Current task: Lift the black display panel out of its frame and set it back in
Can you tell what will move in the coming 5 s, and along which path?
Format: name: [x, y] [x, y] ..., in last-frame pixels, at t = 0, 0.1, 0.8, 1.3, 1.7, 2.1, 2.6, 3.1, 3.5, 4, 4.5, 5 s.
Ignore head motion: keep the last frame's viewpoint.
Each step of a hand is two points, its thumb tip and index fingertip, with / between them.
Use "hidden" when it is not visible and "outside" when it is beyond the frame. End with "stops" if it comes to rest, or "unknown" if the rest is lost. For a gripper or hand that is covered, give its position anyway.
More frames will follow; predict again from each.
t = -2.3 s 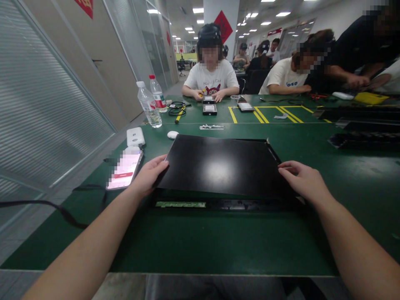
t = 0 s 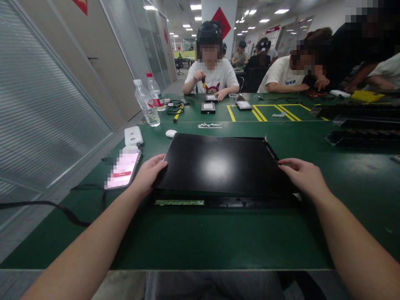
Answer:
left hand: [171, 163]/[172, 156] [170, 163]/[172, 156] [170, 163]/[170, 157] [169, 164]/[169, 158] [169, 164]/[169, 158] [169, 163]/[168, 158] [173, 170]/[169, 167] [173, 170]/[171, 168] [174, 170]/[171, 168] [174, 170]/[171, 165] [177, 191]/[179, 167] [173, 196]/[180, 177]

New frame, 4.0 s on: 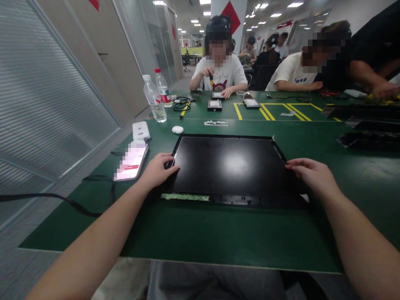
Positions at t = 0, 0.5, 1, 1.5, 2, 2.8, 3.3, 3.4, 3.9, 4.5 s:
left hand: [179, 166]/[177, 161] [182, 186]/[184, 163] [179, 191]/[186, 173] [179, 190]/[186, 178] [179, 189]/[186, 179] [175, 166]/[176, 162] [172, 166]/[176, 163] [173, 166]/[176, 163] [171, 164]/[171, 156] [170, 165]/[173, 162]

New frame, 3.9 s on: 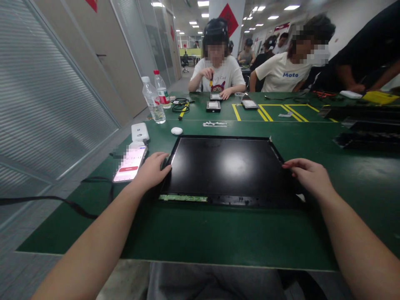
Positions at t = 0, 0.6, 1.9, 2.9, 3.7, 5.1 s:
black display panel: [226, 166] [226, 165] [223, 162] [225, 160] [225, 156] hidden
left hand: [170, 165]/[170, 157] [169, 166]/[172, 163] [176, 161]/[171, 149] [172, 151]/[177, 148] [172, 155]/[172, 140] [180, 168]/[180, 162]
right hand: [293, 170]/[284, 166] [285, 171]/[285, 166] [285, 171]/[285, 166] [284, 171]/[282, 167] [285, 163]/[283, 163] unknown

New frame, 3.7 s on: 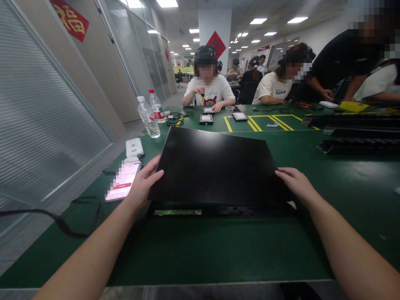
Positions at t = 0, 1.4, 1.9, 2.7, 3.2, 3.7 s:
black display panel: [217, 168] hidden [326, 157] [314, 156] [307, 155] hidden
left hand: [165, 170]/[166, 155] [175, 182]/[175, 175] [175, 182]/[176, 175] stops

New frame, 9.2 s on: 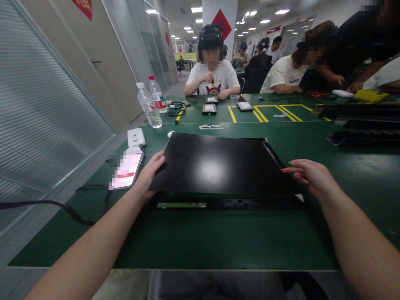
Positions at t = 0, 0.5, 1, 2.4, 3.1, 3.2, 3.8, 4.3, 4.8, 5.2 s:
black display panel: [218, 163] [221, 164] [221, 164] [222, 165] [222, 165] [221, 165] [222, 166] [222, 166] [223, 169] [224, 169]
left hand: [166, 156]/[168, 151] [171, 158]/[171, 150] [170, 156]/[173, 153] [170, 161]/[171, 157] [170, 163]/[173, 158] [170, 163]/[174, 157] [172, 161]/[175, 155] [170, 161]/[172, 154] [172, 167]/[172, 162] [174, 168]/[173, 165]
right hand: [289, 164]/[291, 163] [288, 165]/[287, 166] stops

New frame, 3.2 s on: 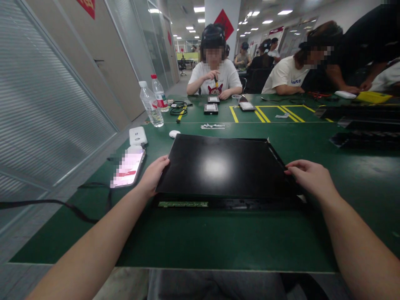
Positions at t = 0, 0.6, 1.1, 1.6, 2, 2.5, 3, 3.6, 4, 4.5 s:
left hand: [172, 161]/[175, 156] [174, 160]/[177, 154] [172, 160]/[173, 153] [174, 166]/[173, 161] [175, 167]/[175, 164] [176, 168]/[177, 164] [177, 167]/[177, 165] [175, 168]/[177, 163] [175, 168]/[176, 162] [182, 196]/[190, 177]
right hand: [290, 168]/[286, 169] [290, 169]/[286, 170] [290, 168]/[285, 169] [291, 169]/[286, 168] [290, 168]/[287, 169] [290, 167]/[287, 168] [290, 167]/[287, 168] [290, 168]/[287, 169] [290, 169]/[287, 168] [278, 171]/[272, 164]

